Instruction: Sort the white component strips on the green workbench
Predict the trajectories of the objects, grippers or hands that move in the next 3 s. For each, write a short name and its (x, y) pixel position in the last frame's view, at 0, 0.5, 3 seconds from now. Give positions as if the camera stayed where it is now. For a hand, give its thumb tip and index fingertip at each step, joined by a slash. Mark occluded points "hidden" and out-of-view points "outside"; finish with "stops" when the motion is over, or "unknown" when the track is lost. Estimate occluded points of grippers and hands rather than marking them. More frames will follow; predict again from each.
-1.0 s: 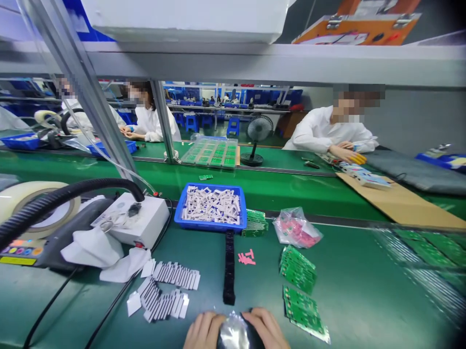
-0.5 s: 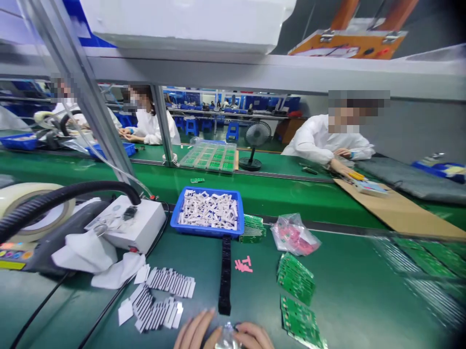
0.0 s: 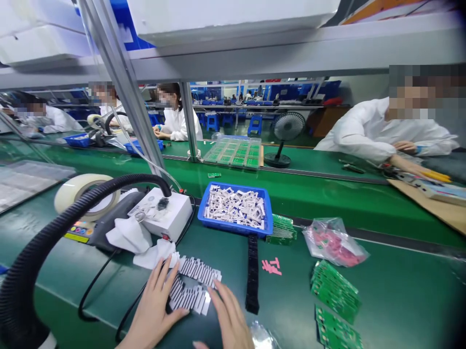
silver plastic bag: (263, 338) (263, 338) outside
bunch of white component strips: (189, 284) (191, 285) (200, 285)
left hand: (186, 301)/(179, 264) (191, 292)/(189, 260) (179, 270)/(179, 244)
right hand: (196, 342)/(207, 289) (184, 307)/(199, 263) outside/(257, 330)

